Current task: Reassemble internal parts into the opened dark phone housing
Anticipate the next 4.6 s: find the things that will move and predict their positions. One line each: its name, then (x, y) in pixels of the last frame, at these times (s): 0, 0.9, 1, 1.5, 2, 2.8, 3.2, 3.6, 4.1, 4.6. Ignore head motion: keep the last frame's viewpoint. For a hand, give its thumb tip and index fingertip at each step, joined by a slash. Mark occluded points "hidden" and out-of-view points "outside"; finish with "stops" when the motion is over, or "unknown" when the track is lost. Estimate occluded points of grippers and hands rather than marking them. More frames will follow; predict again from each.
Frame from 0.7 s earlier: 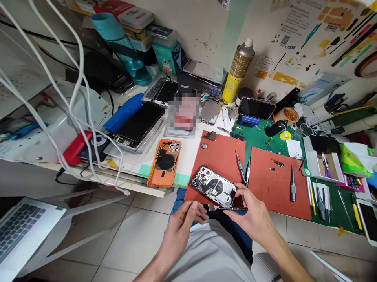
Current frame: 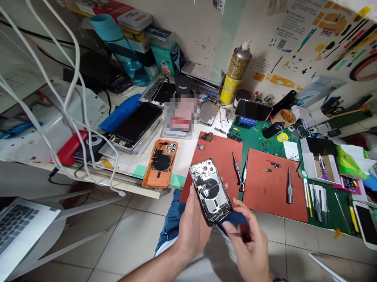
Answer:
opened dark phone housing: (210, 191) (230, 192) (230, 190) (228, 190) stops
thin metal pry tool: (237, 234) (263, 214) (263, 213) (259, 211) (255, 209) (250, 209) stops
left hand: (195, 184)/(211, 176) (186, 199)/(201, 186) (171, 200)/(177, 189) (168, 186)/(141, 174) (165, 186)/(138, 177) (166, 186)/(137, 178) (166, 187)/(141, 178) stops
right hand: (226, 223)/(232, 210) (240, 214)/(240, 214) (239, 212)/(241, 215) (234, 212)/(239, 217) (231, 213)/(237, 216) (227, 211)/(232, 213) (228, 210)/(232, 211) (227, 208)/(232, 212) (229, 208)/(231, 210) (229, 209)/(232, 207)

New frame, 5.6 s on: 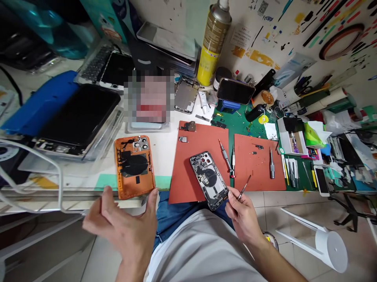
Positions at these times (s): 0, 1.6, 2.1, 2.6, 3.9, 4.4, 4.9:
opened dark phone housing: (209, 180) hidden (198, 184) hidden (213, 184) (217, 189) (216, 180)
thin metal pry tool: (244, 187) (305, 169) (301, 174) stops
dark gray precision screwdriver: (225, 157) (225, 157) (225, 157) (236, 149) (283, 204) (244, 199) (240, 197)
right hand: (229, 192)/(221, 190) (302, 166)/(306, 166) (228, 161)/(227, 163) (228, 159)/(232, 161) (286, 194)/(279, 197) (232, 201)/(222, 197) (229, 195)/(220, 193)

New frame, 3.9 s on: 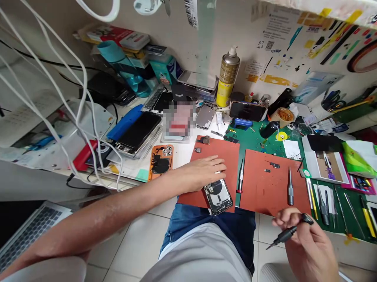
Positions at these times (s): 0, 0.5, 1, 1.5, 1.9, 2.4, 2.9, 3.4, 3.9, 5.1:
opened dark phone housing: (217, 193) (221, 200) (220, 191) (220, 186) (220, 184) stops
dark gray precision screwdriver: (289, 233) (246, 217) (243, 213) (239, 211) (256, 201) (244, 185) (242, 187) (233, 182) (229, 184) (208, 175)
left hand: (206, 178)/(224, 181) (208, 176)/(233, 184) (206, 203)/(206, 182) (215, 214)/(215, 179) (217, 212)/(219, 180) (213, 203)/(212, 180) (216, 196)/(215, 178) (209, 192)/(213, 180) (212, 195)/(216, 185) (210, 199)/(212, 188)
right hand: (293, 221)/(287, 224) (231, 214)/(225, 210) (230, 208)/(224, 205) (227, 204)/(229, 208) (255, 196)/(248, 203) (241, 188)/(253, 182) (238, 192)/(248, 182) (230, 188)/(235, 177) (226, 188)/(230, 177) (209, 180)/(207, 182)

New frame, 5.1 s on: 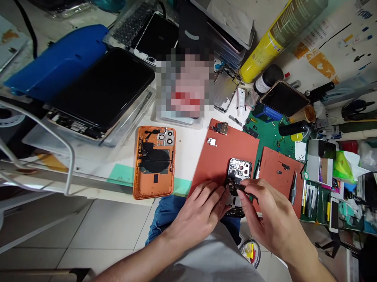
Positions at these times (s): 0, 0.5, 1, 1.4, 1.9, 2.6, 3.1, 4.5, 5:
dark gray precision screwdriver: (244, 190) (243, 190) (244, 190) (242, 191) (244, 192) (246, 192) (245, 192) (255, 193) (269, 192)
left hand: (225, 205)/(229, 193) (226, 205)/(230, 191) (223, 207)/(228, 200) (224, 206)/(229, 196) (224, 206)/(229, 194) (225, 206)/(229, 196) (224, 206)/(229, 195) (225, 206)/(229, 195) (228, 206)/(231, 190)
right hand: (243, 194)/(242, 198) (243, 194)/(243, 201) (242, 193)/(245, 199) (241, 194)/(242, 199) (243, 194)/(244, 200) (241, 194)/(244, 198) (244, 194)/(243, 199) (248, 194)/(254, 188) (264, 191)/(274, 189)

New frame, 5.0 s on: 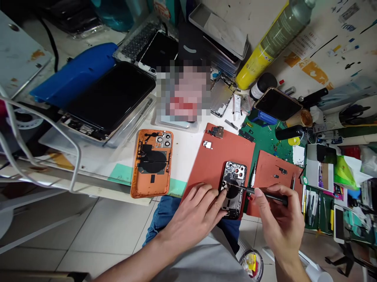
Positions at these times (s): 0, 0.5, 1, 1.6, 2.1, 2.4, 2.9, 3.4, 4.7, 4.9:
dark gray precision screwdriver: (262, 194) (262, 198) (272, 198) (268, 195) (262, 184) (253, 181) (245, 177) (247, 177) (250, 174) (252, 175)
left hand: (222, 209)/(226, 192) (218, 193)/(225, 196) (201, 167)/(207, 165) (223, 208)/(228, 199) (230, 221)/(229, 196) stops
right hand: (256, 194)/(267, 192) (260, 197)/(267, 193) (267, 198)/(275, 196) (261, 192)/(270, 190) (255, 181)/(260, 180) (249, 180)/(249, 182) (246, 179)/(243, 186) (246, 178)/(244, 181) (247, 177)/(246, 175) (248, 177)/(249, 175)

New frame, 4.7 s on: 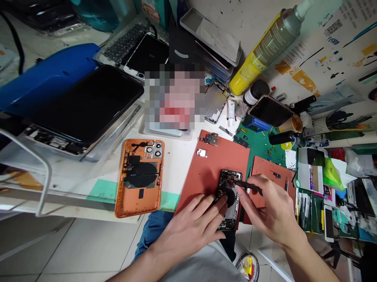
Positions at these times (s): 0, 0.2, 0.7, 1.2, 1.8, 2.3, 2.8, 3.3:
dark gray precision screwdriver: (246, 185) (249, 185) (252, 187) (254, 187) (257, 197) (264, 201) (270, 199) (256, 187)
left hand: (227, 233)/(223, 209) (228, 233)/(223, 209) (227, 234)/(223, 209) (229, 245)/(226, 212) (219, 200)/(225, 200) (200, 169)/(209, 165) (199, 171)/(203, 163) (229, 233)/(227, 213)
right hand: (243, 188)/(243, 186) (244, 188)/(246, 186) (245, 189)/(248, 186) (246, 188)/(250, 185) (255, 195)/(262, 192) (259, 198)/(267, 197) (264, 196)/(273, 194) (247, 185)/(252, 183)

